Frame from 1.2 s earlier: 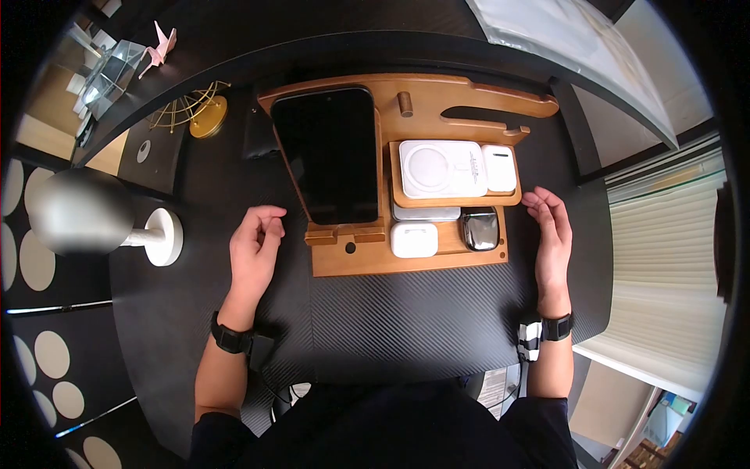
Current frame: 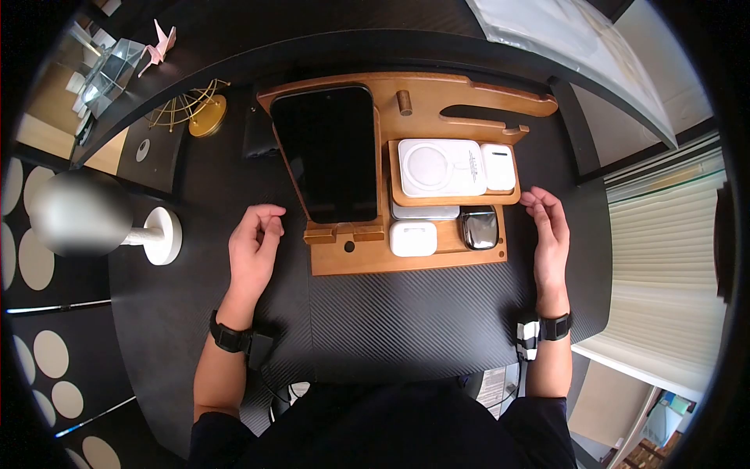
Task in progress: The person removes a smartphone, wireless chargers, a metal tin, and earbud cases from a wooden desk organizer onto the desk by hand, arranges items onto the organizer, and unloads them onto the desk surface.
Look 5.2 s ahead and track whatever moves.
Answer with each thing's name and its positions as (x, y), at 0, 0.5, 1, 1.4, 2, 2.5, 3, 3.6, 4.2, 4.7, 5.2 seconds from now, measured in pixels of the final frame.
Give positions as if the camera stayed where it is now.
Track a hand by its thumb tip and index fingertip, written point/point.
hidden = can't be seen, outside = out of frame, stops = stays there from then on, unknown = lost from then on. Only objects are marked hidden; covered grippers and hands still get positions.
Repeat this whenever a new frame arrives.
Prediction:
small white earbud case: (498, 166) (498, 166) (498, 166) (498, 166) (541, 172) (552, 209) stops
white magnetic wireless charger: (442, 168) (442, 168) (442, 168) (442, 168) (442, 168) (442, 168) (442, 168) (426, 170) (429, 179) (548, 234) (552, 256)

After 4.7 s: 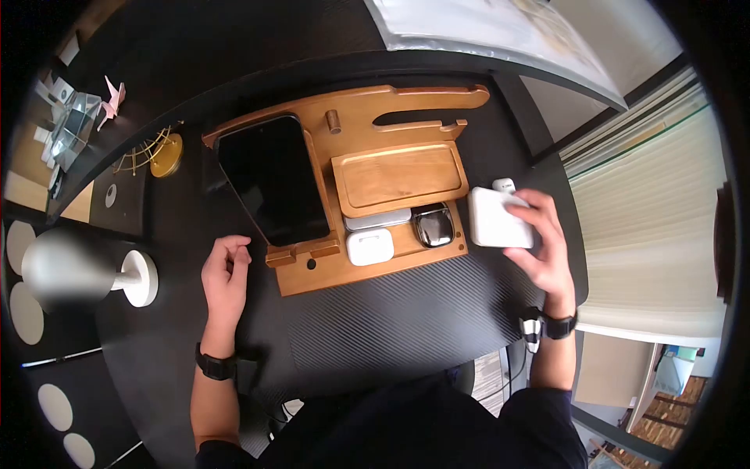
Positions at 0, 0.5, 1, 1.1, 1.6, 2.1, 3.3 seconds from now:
black smartphone: (275, 181) (275, 181) (275, 180) (276, 179) (274, 180) (259, 184) (220, 247)
white magnetic wireless charger: (502, 219) (512, 239) stops
dark metallic earbud case: (434, 226) (434, 226) (432, 231) (444, 246) (510, 283) stops
wide white earbud case: (369, 246) (369, 246) (369, 246) (369, 246) (369, 246) (370, 247) (380, 313)
left hand: (242, 249)/(245, 243) (248, 248)/(247, 238) (282, 219)/(261, 199) (281, 219)/(263, 203) (276, 218)/(265, 197) (255, 221)/(248, 195) (206, 261)/(191, 238)
right hand: (499, 257)/(506, 213) (520, 263)/(519, 235) (432, 260)/(425, 220) (441, 274)/(434, 237) (505, 312)/(502, 281) (399, 280)/(391, 252) (391, 254)/(392, 218)

